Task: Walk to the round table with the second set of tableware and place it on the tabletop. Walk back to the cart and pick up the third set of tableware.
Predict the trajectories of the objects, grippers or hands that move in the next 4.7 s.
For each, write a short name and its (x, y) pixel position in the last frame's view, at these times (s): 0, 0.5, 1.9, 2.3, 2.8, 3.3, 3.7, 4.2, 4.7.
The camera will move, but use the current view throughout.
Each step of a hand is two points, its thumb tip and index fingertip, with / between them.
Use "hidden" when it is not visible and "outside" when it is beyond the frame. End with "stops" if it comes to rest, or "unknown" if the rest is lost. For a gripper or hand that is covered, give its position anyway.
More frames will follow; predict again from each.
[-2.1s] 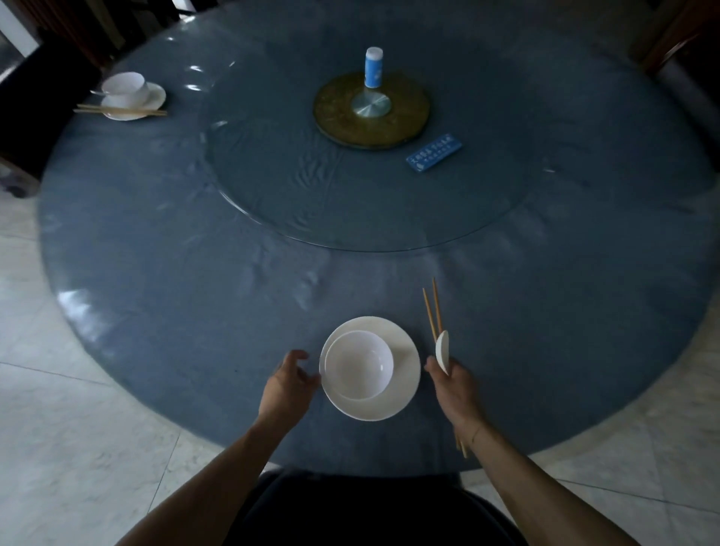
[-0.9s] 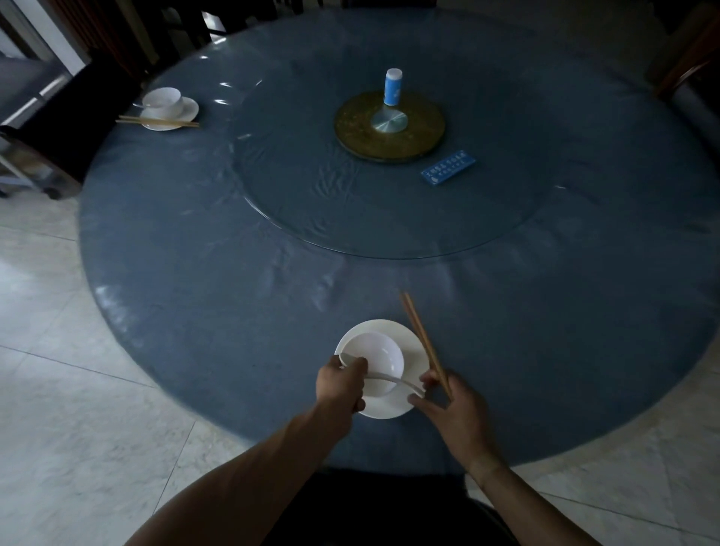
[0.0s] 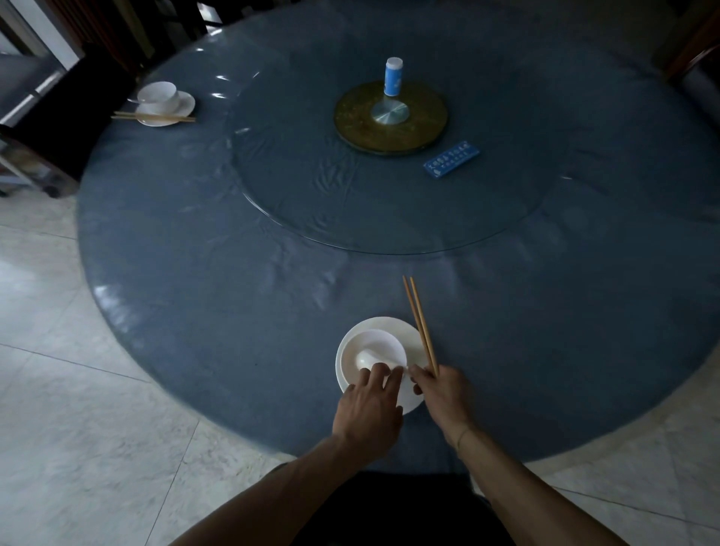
pair of wooden chopsticks: (432, 360) (458, 387) (408, 375) (407, 374) (406, 374) (404, 378) (404, 378) hidden hidden
left hand: (402, 403)/(401, 361) (423, 441)/(415, 450) (410, 429)/(409, 433) (410, 433)/(411, 439) (405, 430)/(404, 444) (371, 422)/(365, 422) (256, 399)/(247, 382) outside outside
right hand: (409, 363)/(412, 387) (447, 377)/(442, 404) (406, 414)/(407, 421) (407, 409)/(410, 417) (414, 415)/(418, 422) (432, 411)/(440, 409) (299, 368)/(307, 364) outside/(7, 389) outside

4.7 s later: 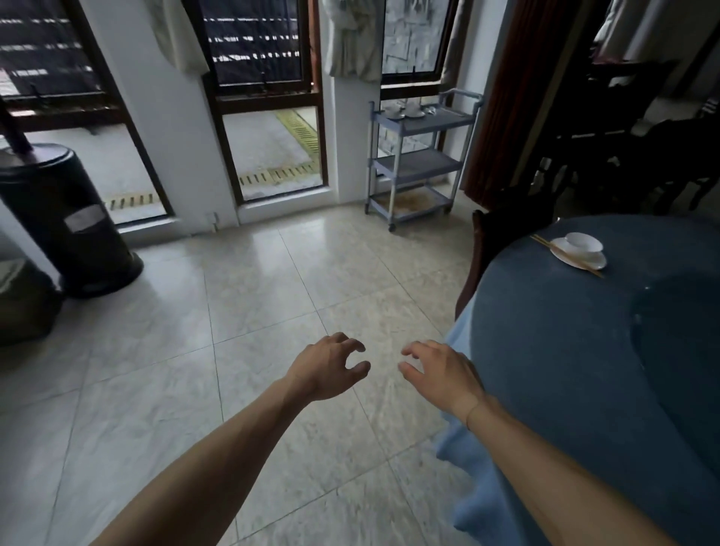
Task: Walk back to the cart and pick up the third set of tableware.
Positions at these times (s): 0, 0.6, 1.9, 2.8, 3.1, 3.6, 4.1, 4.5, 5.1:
left hand: (369, 361)/(365, 346) (380, 268)/(378, 262) (369, 157)/(369, 158) (410, 131)/(409, 132) (414, 124)/(415, 123) (419, 115)/(420, 115) (439, 110)/(437, 110) (440, 108)/(438, 109) (430, 110)/(426, 112)
right hand: (401, 359)/(403, 349) (400, 266)/(401, 263) (386, 156)/(390, 158) (424, 133)/(427, 136) (425, 125)/(428, 127) (431, 114)/(434, 116) (450, 107)/(451, 110) (453, 103)/(453, 105) (439, 105)/(439, 107)

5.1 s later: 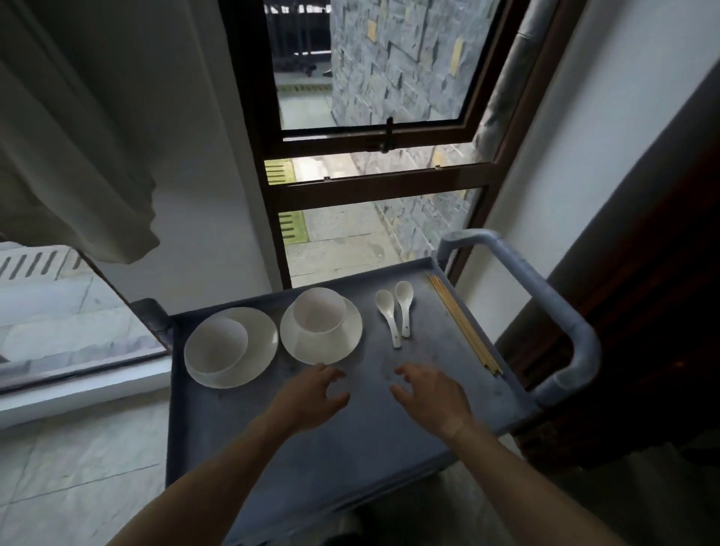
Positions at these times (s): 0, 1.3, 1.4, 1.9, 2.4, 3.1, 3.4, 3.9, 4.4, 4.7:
white plate with bowl on it: (321, 325) (329, 325) (332, 324) (336, 322) (333, 322) (349, 321) (348, 319) (346, 318) (348, 317) (365, 319)
white ceramic spoon: (388, 313) (388, 313) (388, 313) (387, 309) (386, 300) (442, 318) (443, 313) (438, 309) (436, 315) (458, 298)
pair of wooden chopsticks: (462, 324) (462, 324) (462, 324) (462, 324) (462, 324) (460, 323) (456, 322) (444, 323) (454, 321) (459, 314)
left hand: (348, 392)/(342, 371) (311, 349)/(295, 345) (315, 349)/(301, 341) (316, 343)/(304, 334) (312, 340)/(302, 330) (329, 338)/(318, 326) (328, 337)/(316, 325) (325, 334)/(314, 325) (325, 335)/(315, 324) (338, 334)/(329, 320)
right hand: (388, 379)/(395, 363) (364, 336)/(362, 316) (368, 336)/(367, 315) (383, 311)/(397, 315) (396, 302)/(401, 312) (456, 322)/(455, 312) (454, 319)/(456, 320) (439, 323)/(452, 316) (448, 317)/(452, 317) (455, 299)/(451, 314)

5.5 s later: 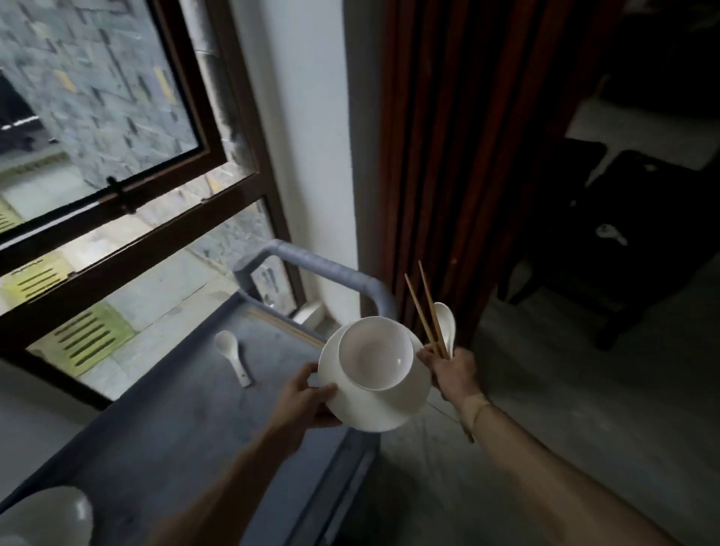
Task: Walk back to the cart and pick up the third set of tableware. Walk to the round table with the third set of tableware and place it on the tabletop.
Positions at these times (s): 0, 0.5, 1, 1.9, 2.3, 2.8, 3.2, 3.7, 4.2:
white plate with bowl on it: (375, 373) (604, 446) outside outside outside outside outside hidden hidden
white ceramic spoon: (446, 329) outside outside outside outside hidden hidden hidden hidden
pair of wooden chopsticks: (440, 350) outside outside outside outside hidden hidden hidden hidden
left hand: (334, 388)/(333, 370) (560, 448)/(563, 429) outside outside outside outside outside unknown
right hand: (418, 351)/(422, 353) (701, 456)/(701, 457) outside outside outside unknown

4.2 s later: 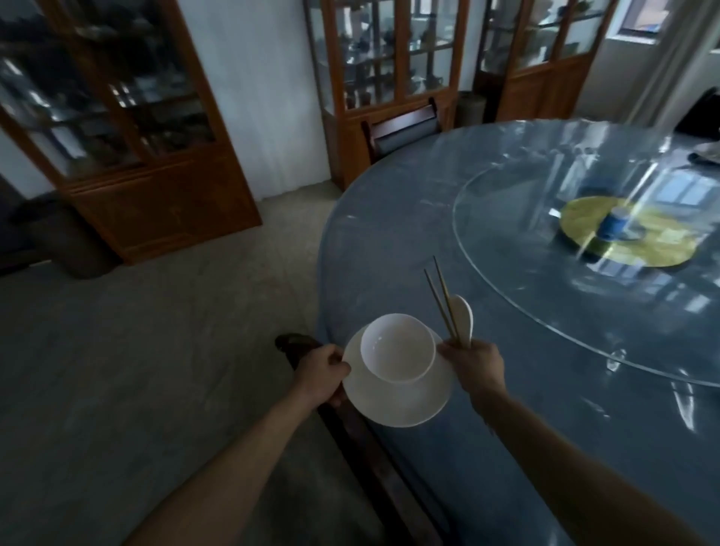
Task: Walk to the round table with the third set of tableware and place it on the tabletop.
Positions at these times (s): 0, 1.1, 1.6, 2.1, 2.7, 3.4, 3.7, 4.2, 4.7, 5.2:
white plate with bowl on it: (397, 370) (413, 354) stops
white ceramic spoon: (461, 321) (473, 355) (474, 349) (449, 338) (424, 349) stops
pair of wooden chopsticks: (461, 343) (460, 351) (466, 351) (465, 356) (456, 363) (469, 380) (457, 380) (438, 374) (431, 373) (423, 366)
left hand: (344, 364)/(349, 363) (380, 336)/(383, 334) (408, 324)/(402, 326) (445, 328)/(442, 341) (423, 352)/(420, 361) (417, 371)/(409, 374) (401, 426)/(399, 419) (385, 422)/(389, 419) (396, 415)/(392, 421) (395, 410)/(383, 411)
right hand: (442, 345)/(442, 347) (454, 354)/(452, 361) (470, 359)/(473, 365) (463, 367)/(461, 371) (436, 367)/(430, 367) (470, 375)/(453, 385) (463, 378)/(449, 389) (439, 376)/(423, 384) (426, 375)/(407, 388) (402, 395)/(397, 397)

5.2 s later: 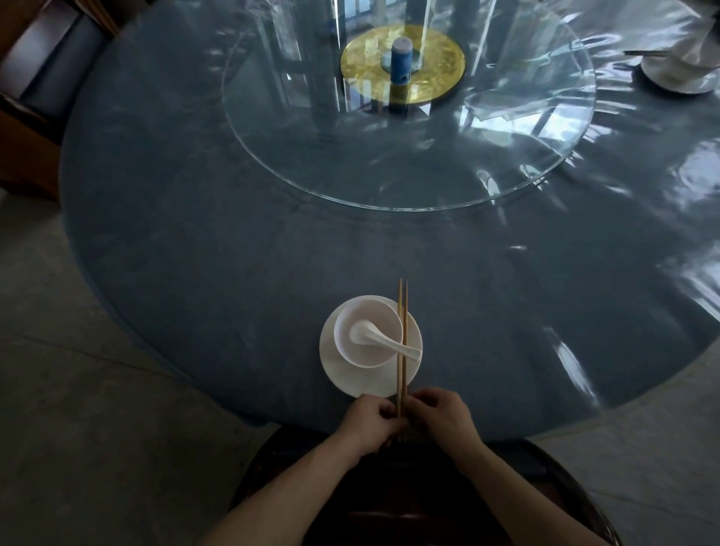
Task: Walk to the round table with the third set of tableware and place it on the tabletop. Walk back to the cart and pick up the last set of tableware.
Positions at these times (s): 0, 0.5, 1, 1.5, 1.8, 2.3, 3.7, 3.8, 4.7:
left hand: (410, 420)/(400, 431) (397, 412)/(398, 420) (397, 406)/(394, 419) (523, 413)/(508, 393) outside/(715, 437) outside outside outside outside
right hand: (404, 401)/(401, 407) (400, 400)/(398, 403) (402, 399)/(402, 403) (523, 408)/(525, 406) outside outside outside outside outside

